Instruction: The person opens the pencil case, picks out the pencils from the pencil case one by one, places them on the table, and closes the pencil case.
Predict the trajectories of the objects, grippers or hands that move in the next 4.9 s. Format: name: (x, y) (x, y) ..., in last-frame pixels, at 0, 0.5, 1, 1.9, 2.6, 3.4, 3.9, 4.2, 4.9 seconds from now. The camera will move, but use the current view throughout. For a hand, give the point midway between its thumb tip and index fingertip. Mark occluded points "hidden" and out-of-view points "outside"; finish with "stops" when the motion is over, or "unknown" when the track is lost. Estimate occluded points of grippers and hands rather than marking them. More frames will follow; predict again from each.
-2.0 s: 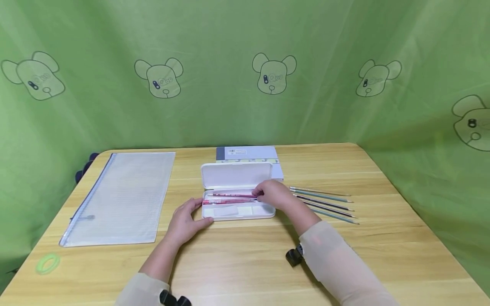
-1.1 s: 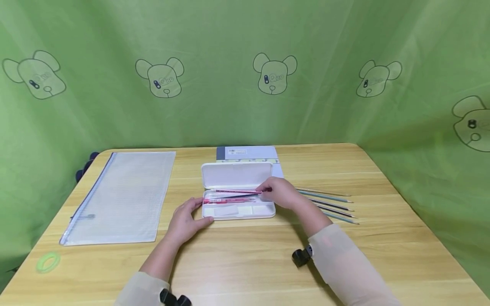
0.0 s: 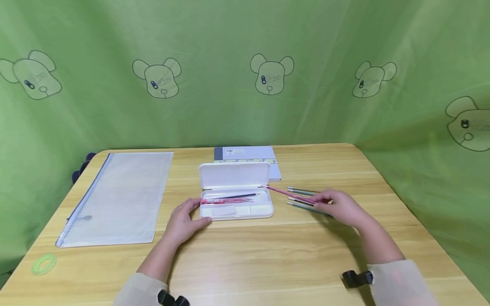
red pencil: (293, 196) (315, 210) (319, 216) (319, 217) stops
right hand: (323, 203) (345, 216) (350, 222) (344, 219) (304, 197) (265, 191) (262, 194) stops

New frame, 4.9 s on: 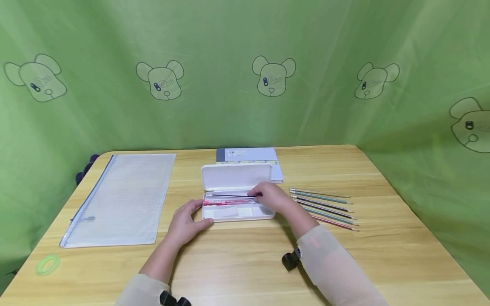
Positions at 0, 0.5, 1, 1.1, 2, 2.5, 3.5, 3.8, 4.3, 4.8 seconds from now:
dark blue striped pencil: (234, 196) (241, 192) (270, 195) (279, 196) (318, 220) (320, 222) stops
right hand: (264, 196) (274, 195) (303, 199) (312, 202) (349, 226) (352, 229) (345, 224) (327, 209) (296, 185) (283, 165)

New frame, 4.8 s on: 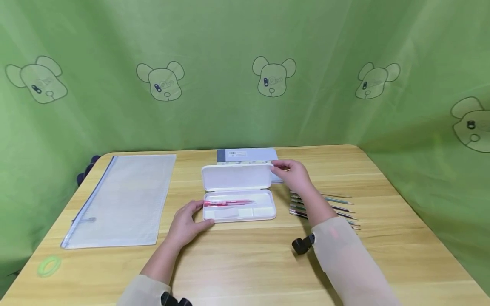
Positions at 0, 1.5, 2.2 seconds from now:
left hand: (221, 209) (218, 199) (221, 205)
right hand: (283, 165) (285, 197) (283, 200)

